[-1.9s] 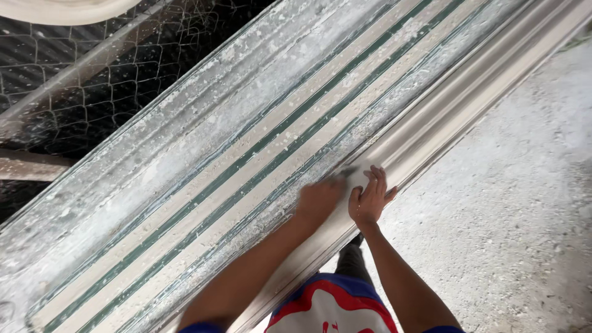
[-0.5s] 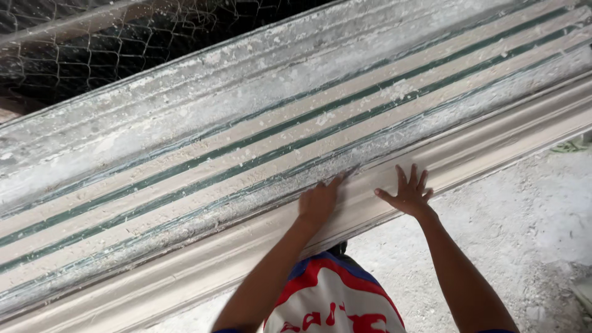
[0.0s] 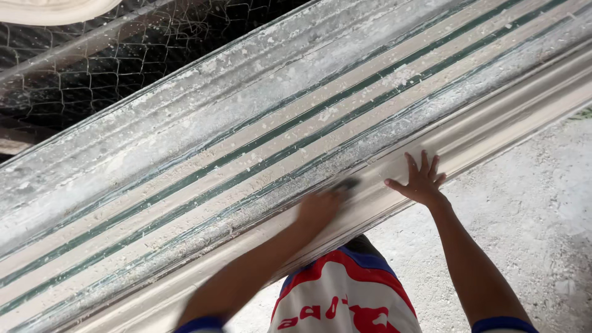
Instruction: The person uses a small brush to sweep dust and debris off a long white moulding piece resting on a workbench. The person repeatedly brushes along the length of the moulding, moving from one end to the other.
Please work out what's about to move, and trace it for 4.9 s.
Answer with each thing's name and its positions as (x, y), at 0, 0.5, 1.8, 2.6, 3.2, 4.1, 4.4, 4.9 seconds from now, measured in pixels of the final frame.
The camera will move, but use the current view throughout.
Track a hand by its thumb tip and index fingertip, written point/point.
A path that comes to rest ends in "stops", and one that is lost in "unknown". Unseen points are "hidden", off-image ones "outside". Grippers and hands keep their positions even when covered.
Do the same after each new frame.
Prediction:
small scraper with dark blade and purple handle: (344, 187) (264, 215) (400, 140) (410, 146) (438, 129) (438, 142) (331, 199) (439, 145)
left hand: (331, 203)/(340, 187) (256, 225)/(258, 213) (389, 152)/(388, 145) (400, 161)/(399, 152) (424, 145)/(423, 134) (430, 158)/(431, 140) (306, 221)/(326, 200) (424, 161)/(428, 144)
right hand: (386, 185)/(407, 154) (387, 182)/(407, 151) (407, 182)/(413, 155) (484, 136)/(500, 114) (486, 137)/(503, 114) stops

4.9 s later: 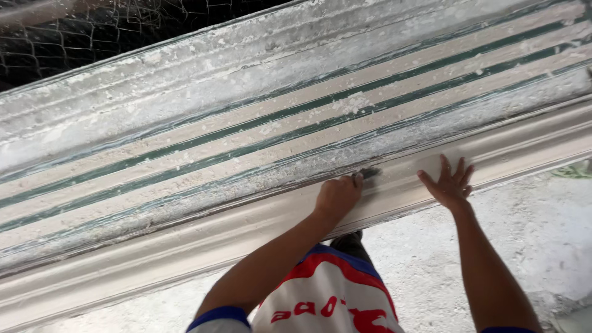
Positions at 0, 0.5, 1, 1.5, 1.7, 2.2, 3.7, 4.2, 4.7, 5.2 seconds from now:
small scraper with dark blade and purple handle: (364, 175) (346, 180) (329, 169) (429, 141) (392, 151) (459, 143) (498, 131) (464, 149) (456, 151) (516, 133)
left hand: (347, 188)/(355, 171) (331, 193)/(332, 184) (317, 182)/(319, 169) (414, 153)/(410, 143) (379, 163)/(379, 148) (445, 158)/(438, 147) (486, 142)/(486, 127) (451, 158)/(462, 143) (444, 159)/(449, 145) (500, 144)/(498, 139)
right hand: (418, 175)/(444, 155) (419, 175)/(447, 156) (416, 169)/(440, 149) (413, 173)/(439, 153) (439, 177)/(453, 156) (530, 132)/(533, 122) (541, 136)/(546, 123) (552, 135)/(560, 120) (553, 135)/(562, 123) (545, 139)/(553, 132)

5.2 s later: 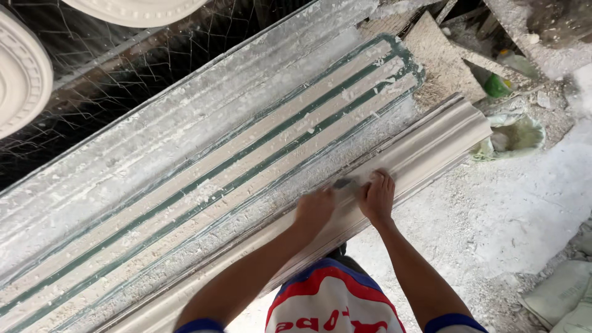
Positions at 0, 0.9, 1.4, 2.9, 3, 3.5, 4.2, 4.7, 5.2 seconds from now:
small scraper with dark blade and purple handle: (338, 185) (302, 200) (371, 166) (374, 164) (360, 171) (374, 159) (413, 134) (435, 124) (433, 123)
left hand: (326, 200)/(325, 195) (298, 212)/(294, 204) (364, 180)/(360, 166) (366, 173)/(363, 164) (356, 183)/(349, 174) (366, 170)/(362, 162) (407, 152)/(409, 138) (421, 139)/(424, 130) (422, 133)/(427, 127)
right hand: (367, 183)/(371, 174) (477, 116)/(487, 103) (481, 105)/(490, 97) (488, 113)/(494, 105) (491, 112)/(496, 104) (494, 112)/(497, 103) stops

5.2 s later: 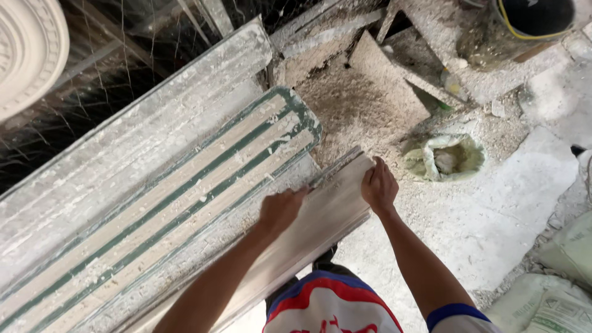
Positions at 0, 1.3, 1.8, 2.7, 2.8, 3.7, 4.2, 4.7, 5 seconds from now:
small scraper with dark blade and purple handle: (310, 188) (319, 182) (321, 179) (323, 180) (324, 172) (324, 165) (344, 168) stops
left hand: (298, 200)/(305, 191) (306, 197)/(311, 180) (304, 196)/(314, 180) (310, 191)/(316, 179) (311, 182)/(316, 173) (308, 176)/(317, 168) (332, 183)/(331, 179) (341, 167)/(344, 158) (335, 176)/(337, 165)

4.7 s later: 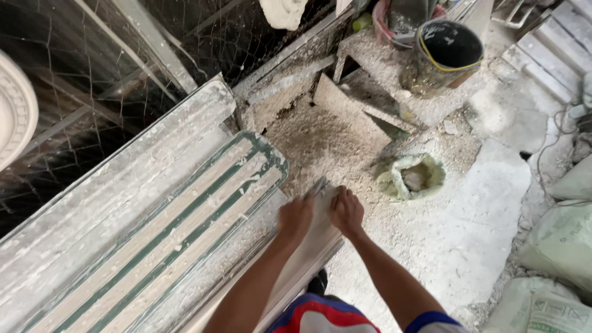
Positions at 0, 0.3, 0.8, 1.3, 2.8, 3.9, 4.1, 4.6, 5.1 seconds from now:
small scraper with dark blade and purple handle: (315, 190) (311, 190) (261, 231) (283, 218) outside outside outside outside outside
left hand: (311, 192)/(313, 182) (306, 201)/(308, 190) (247, 254)/(254, 238) (275, 226)/(281, 218) outside outside outside outside outside
right hand: (337, 190)/(339, 185) (336, 191)/(339, 187) (336, 191)/(338, 185) (338, 190)/(343, 179) outside outside outside outside outside

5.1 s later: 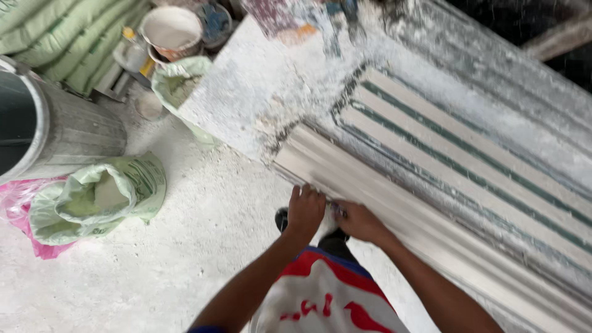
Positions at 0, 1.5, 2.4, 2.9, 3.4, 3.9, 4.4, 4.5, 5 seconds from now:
small scraper with dark blade and purple handle: (331, 205) (309, 195) (314, 197) (311, 191) (335, 201) (352, 205) (292, 130) (275, 130) (300, 125)
left hand: (323, 210)/(321, 204) (293, 192)/(289, 182) (303, 213)/(299, 202) (297, 194)/(297, 186) (318, 198)/(328, 194) (347, 191)/(345, 190) (286, 151)/(277, 142) (280, 152)/(272, 148) (301, 146)/(290, 141)
right hand: (338, 221)/(334, 208) (305, 200)/(302, 185) (363, 273)/(362, 256) (394, 292)/(395, 282) (368, 263)/(384, 263) (371, 244)/(386, 252) (358, 267)/(361, 260) (354, 263)/(355, 257) (350, 265)/(351, 258)

